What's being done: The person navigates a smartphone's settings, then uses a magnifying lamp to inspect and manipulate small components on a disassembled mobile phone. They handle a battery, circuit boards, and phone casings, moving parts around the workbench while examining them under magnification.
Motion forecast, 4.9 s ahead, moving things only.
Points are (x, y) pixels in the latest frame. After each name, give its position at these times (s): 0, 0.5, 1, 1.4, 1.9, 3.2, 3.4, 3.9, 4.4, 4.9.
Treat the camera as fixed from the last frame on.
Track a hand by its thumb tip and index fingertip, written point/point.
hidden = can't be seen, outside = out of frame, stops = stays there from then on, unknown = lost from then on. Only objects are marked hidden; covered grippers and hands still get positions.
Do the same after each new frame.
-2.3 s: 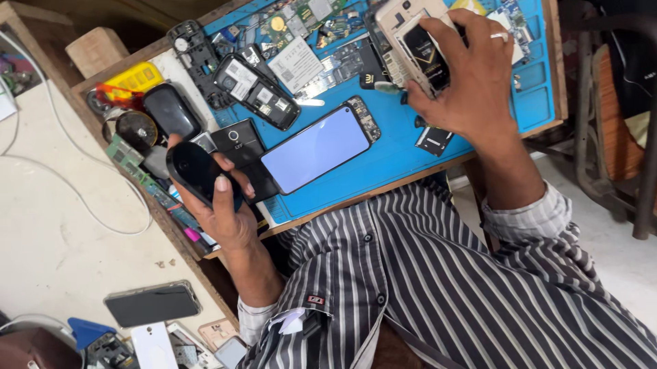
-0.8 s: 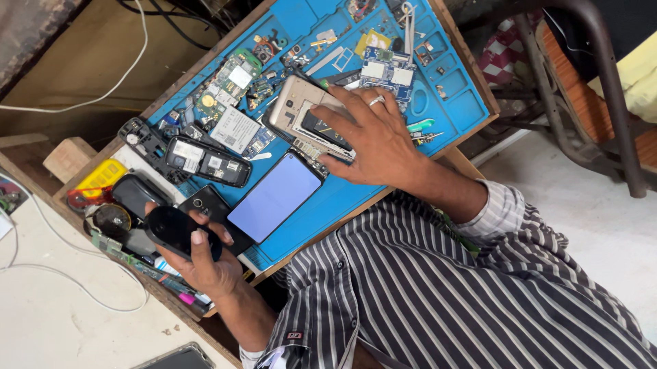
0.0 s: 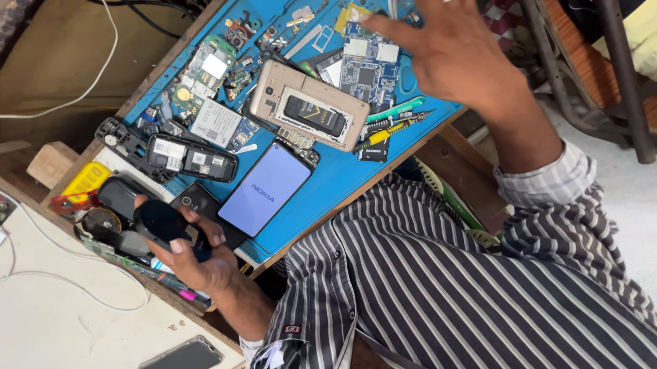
black keypad phone with round screen: (170, 230) (186, 207) (184, 204) (166, 218) (193, 230) (257, 210) (262, 208) (264, 207) stops
gold phone casing: (309, 106) (309, 106) (309, 106) (309, 106) (309, 106) (309, 106) (309, 106) (310, 60) (330, 26) (329, 25)
dark flat phone panel: hidden hidden (283, 56) (283, 56) (283, 56) (283, 56) (283, 56) (276, 79) hidden hidden
left hand: (175, 241)/(144, 204) (219, 195)/(145, 194) (215, 192)/(140, 191) (194, 206)/(131, 209) (217, 219)/(177, 205) (278, 219)/(243, 192) (273, 217)/(247, 191) (274, 219)/(247, 192) (276, 227)/(251, 193) (276, 225)/(251, 190)
right hand: (427, 44)/(379, 27) (423, 62)/(391, 41) (430, 55)/(415, 38) (426, 71)/(404, 41) (350, 112)/(340, 52) outside (320, 101)/(319, 39) (329, 98)/(307, 36) (346, 50)/outside (344, 53)/outside

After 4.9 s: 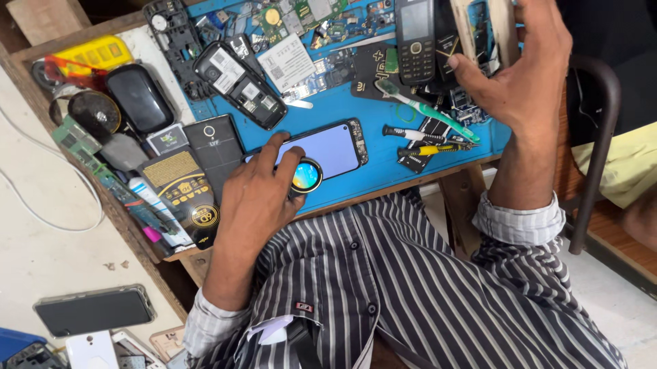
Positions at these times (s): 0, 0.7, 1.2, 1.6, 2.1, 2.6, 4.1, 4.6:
black keypad phone with round screen: (301, 177) (302, 186) (158, 226) (146, 227) (159, 204) (165, 193) (360, 122) (338, 112)
gold phone casing: (485, 31) (390, 41) (363, 53) stops
Nokia smartphone with lit screen: (311, 157) (304, 170) (164, 184) (152, 191) (150, 171) (159, 167) (223, 96) (223, 96)
opened smartphone with white battery: (357, 142) (357, 142) (357, 142) (299, 150) (285, 150) (291, 146) (346, 102) (346, 102)
blue circuit board with silver shields: (470, 103) (470, 103) (470, 103) (470, 103) (470, 103) (470, 103) (500, 48) (490, 52)
left hand: (299, 197)/(296, 152) (297, 207)/(288, 163) (185, 221)/(131, 203) (180, 219)/(116, 203) (189, 191)/(124, 181) (201, 189)/(132, 176) (368, 150)/(368, 96) (348, 132)/(344, 80)
right hand: (458, 62)/(492, 2) (402, 93)/(415, 42) (336, 170)/(316, 115) (327, 165)/(303, 131) (316, 165)/(299, 133) (324, 161)/(300, 124) (443, 138)/(472, 99) (456, 147)/(482, 125)

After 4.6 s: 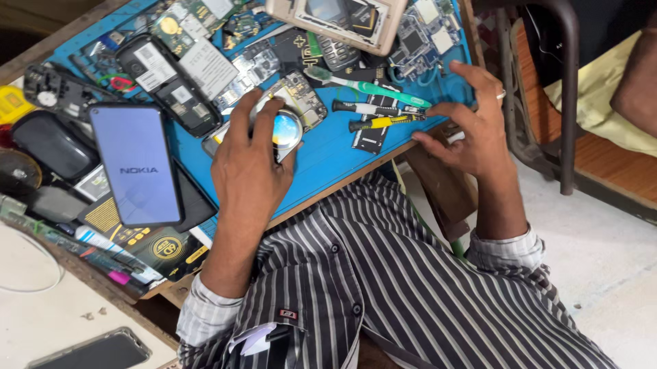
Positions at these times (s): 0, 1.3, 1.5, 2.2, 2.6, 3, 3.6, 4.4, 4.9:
black keypad phone with round screen: (281, 133) (356, 140) (379, 110) (372, 40) outside outside (344, 71) (322, 39) (280, 21)
gold phone casing: (337, 12) (337, 12) (337, 12) (344, 24) (376, 22) (344, 39) (312, 67) (317, 57) (307, 20)
blue circuit board with silver shields: (423, 36) (423, 36) (423, 36) (479, 66) (469, 88) (437, 95) (440, 77) stops
dark flat phone panel: hidden hidden hidden hidden (398, 70) (398, 70) (398, 70) (368, 61) (368, 13)
left hand: (298, 148)/(277, 102) (348, 164)/(365, 110) (367, 140)/(388, 80) (355, 83)/(388, 7) (361, 54)/outside (331, 5)/outside (328, 100)/(347, 41) (307, 70)/(325, 2) unknown
right hand: (416, 135)/(433, 110) (421, 117)/(435, 112) (440, 66)/(458, 53) (510, 52)/(520, 20) (497, 69)/(495, 38) (451, 69)/(453, 35) (436, 45)/(450, 19) stops

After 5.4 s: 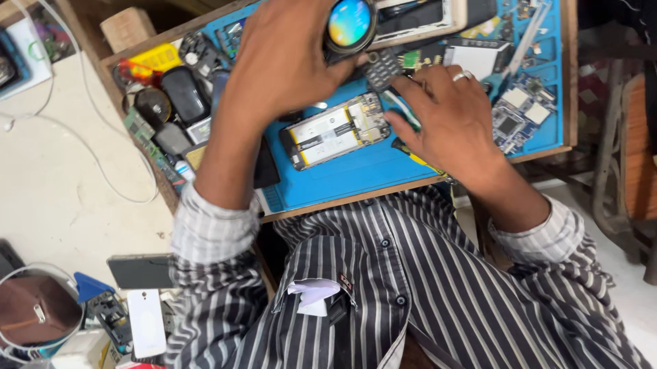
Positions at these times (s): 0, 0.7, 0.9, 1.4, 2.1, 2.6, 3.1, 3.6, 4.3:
black keypad phone with round screen: (349, 28) (323, 182) (260, 163) (228, 172) (154, 220) (173, 219) (187, 212) (169, 226) (138, 248)
gold phone casing: (411, 18) (377, 39) stops
Nokia smartphone with lit screen: (274, 126) (274, 126) (193, 141) (189, 152) (127, 184) (150, 182) (175, 171) (158, 183) (116, 215)
black backless feature phone with white labels: (289, 74) (289, 74) (289, 74) (278, 106) (293, 107) stops
silver keypad phone: hidden hidden hidden hidden hidden (330, 82) (302, 63) stops
black and gold screen protector packet: (214, 179) (214, 179) (214, 179) (214, 179) (214, 179) (214, 179) (214, 179) (240, 169) (246, 171)
dark flat phone panel: (477, 12) (436, 11) stops
left hand: (346, 66)/outside (334, 193)/(323, 158) (282, 173)/(251, 144) (248, 173)/(205, 154) (193, 200)/(144, 202) (212, 202)/(162, 199) (225, 195)/(177, 191) (206, 203)/(158, 204) (175, 223)/(123, 233)
right hand: (393, 117)/(403, 86) (420, 85)/(444, 61) (387, 76)/(402, 49) (301, 94)/(255, 83) (332, 65)/(295, 12) (346, 92)/(327, 88) (300, 164)/(287, 151) (280, 182)/(246, 161) (281, 165)/(248, 135)

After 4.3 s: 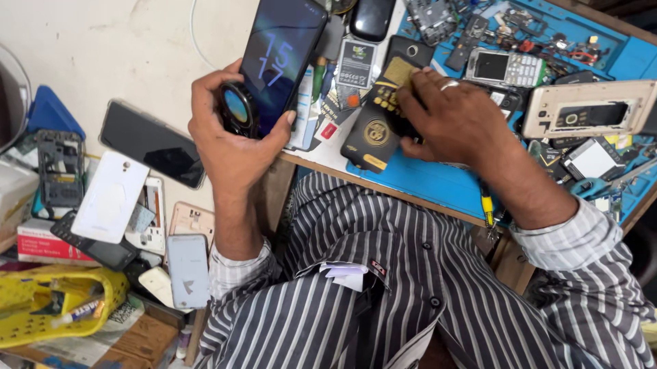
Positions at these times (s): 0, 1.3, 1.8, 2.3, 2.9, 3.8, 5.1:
black keypad phone with round screen: (237, 109) (346, 107) (363, 114) (379, 143) (336, 116) (320, 104) (522, 140)
Nokia smartphone with lit screen: (279, 62) (377, 66) (396, 71) (381, 87) stops
black and gold screen protector packet: (382, 115) (378, 125) (397, 127) stops
left hand: (290, 113)/(238, 82) (366, 120)/(338, 73) (387, 123)/(363, 81) (402, 158)/(386, 112) (361, 135)/(341, 76) (348, 122)/(323, 64) (525, 165)/(549, 99)
right hand: (406, 133)/(410, 85) (398, 152)/(408, 92) (523, 107)/(557, 58) outside outside outside (554, 161)/(555, 164)

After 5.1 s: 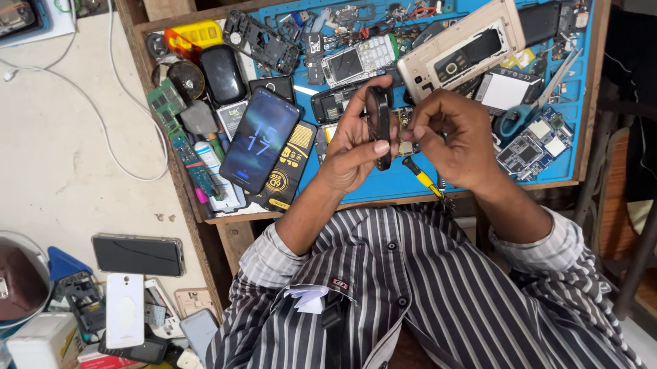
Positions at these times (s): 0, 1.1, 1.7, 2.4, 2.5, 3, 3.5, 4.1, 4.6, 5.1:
black keypad phone with round screen: (379, 125) (371, 116) (376, 121) (376, 122) (379, 124) (381, 122) (368, 115) (360, 121) (360, 119) (357, 99)
thin metal ejector pin: (402, 129) (396, 119) (395, 117) (400, 122) (402, 123) hidden hidden hidden hidden (381, 172)
small SIM tray with white card: hidden hidden hidden hidden hidden hidden (388, 144) (380, 149) (379, 145) (376, 135)
left hand: (387, 146)/(384, 79) (367, 117)/(359, 74) (376, 116)/(378, 70) (388, 125)/(385, 80) (391, 127)/(390, 82) (393, 121)/(394, 84) (385, 147)/(380, 76) (373, 166)/(364, 75) (365, 144)/(360, 67) (371, 122)/(350, 63)
right hand: (418, 126)/(420, 127) (405, 119)/(410, 115) (401, 120)/(408, 115) (408, 127)/(407, 114) (411, 128)/(409, 115) (418, 126)/(415, 112) (419, 157)/(418, 144) (397, 144)/(401, 138) (395, 146)/(398, 138) (384, 170)/(395, 163)

